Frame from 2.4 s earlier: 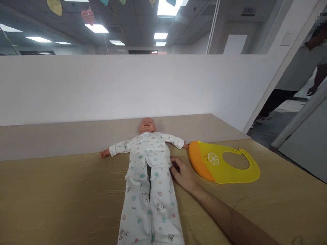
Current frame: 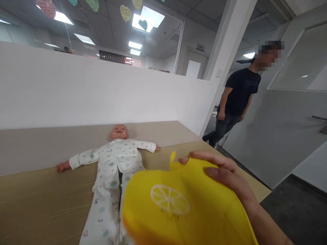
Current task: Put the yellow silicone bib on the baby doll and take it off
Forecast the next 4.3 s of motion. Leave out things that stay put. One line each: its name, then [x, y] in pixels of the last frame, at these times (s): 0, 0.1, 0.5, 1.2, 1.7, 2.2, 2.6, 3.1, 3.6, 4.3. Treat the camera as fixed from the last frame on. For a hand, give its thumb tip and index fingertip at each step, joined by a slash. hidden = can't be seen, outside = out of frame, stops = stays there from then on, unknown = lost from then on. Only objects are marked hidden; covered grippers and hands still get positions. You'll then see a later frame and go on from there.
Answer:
yellow silicone bib: [176, 203] [166, 234] [167, 224] [117, 155] [119, 148] [119, 149] [121, 150] [121, 151] [123, 154] [123, 155]
baby doll in white pajamas: [117, 174] [117, 174] [117, 174] [117, 174] [117, 174] [117, 174] [117, 144] [115, 146] [116, 149] [116, 150]
right hand: [205, 168]/[193, 157] [213, 199]/[199, 183] [188, 231]/[168, 199] [146, 128]/[139, 110] [126, 130]/[130, 120] [127, 133]/[129, 128] [132, 132]/[133, 129] [130, 133]/[127, 133] [124, 135]/[122, 135] [123, 136]/[120, 136]

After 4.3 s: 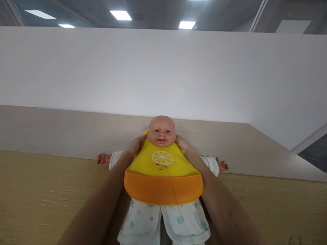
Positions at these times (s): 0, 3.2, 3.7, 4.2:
baby doll in white pajamas: [162, 213] [169, 215] [171, 215] [173, 216]

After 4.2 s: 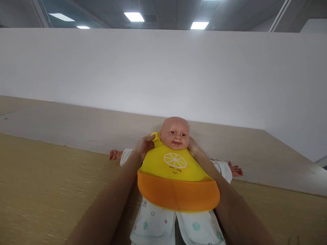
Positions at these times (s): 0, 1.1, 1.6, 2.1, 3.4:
left hand: [157, 137]/[162, 135] [159, 137]/[158, 141] [161, 143]/[154, 146] [159, 142]/[152, 145] [160, 138]/[157, 141]

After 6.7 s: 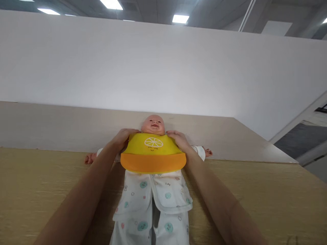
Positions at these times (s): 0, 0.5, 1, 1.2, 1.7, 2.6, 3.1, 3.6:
left hand: [141, 132]/[141, 134] [142, 132]/[145, 135] [140, 131]/[139, 133] [140, 131]/[140, 132] [130, 128]/[133, 128] [109, 156]/[112, 150] [112, 212]/[121, 179] [113, 211]/[123, 195]
right hand: [167, 136]/[167, 133] [167, 136]/[166, 133] [167, 135]/[166, 133] [167, 135]/[166, 133] [169, 132]/[166, 131] [195, 161]/[191, 155] [192, 207]/[182, 180] [189, 207]/[181, 183]

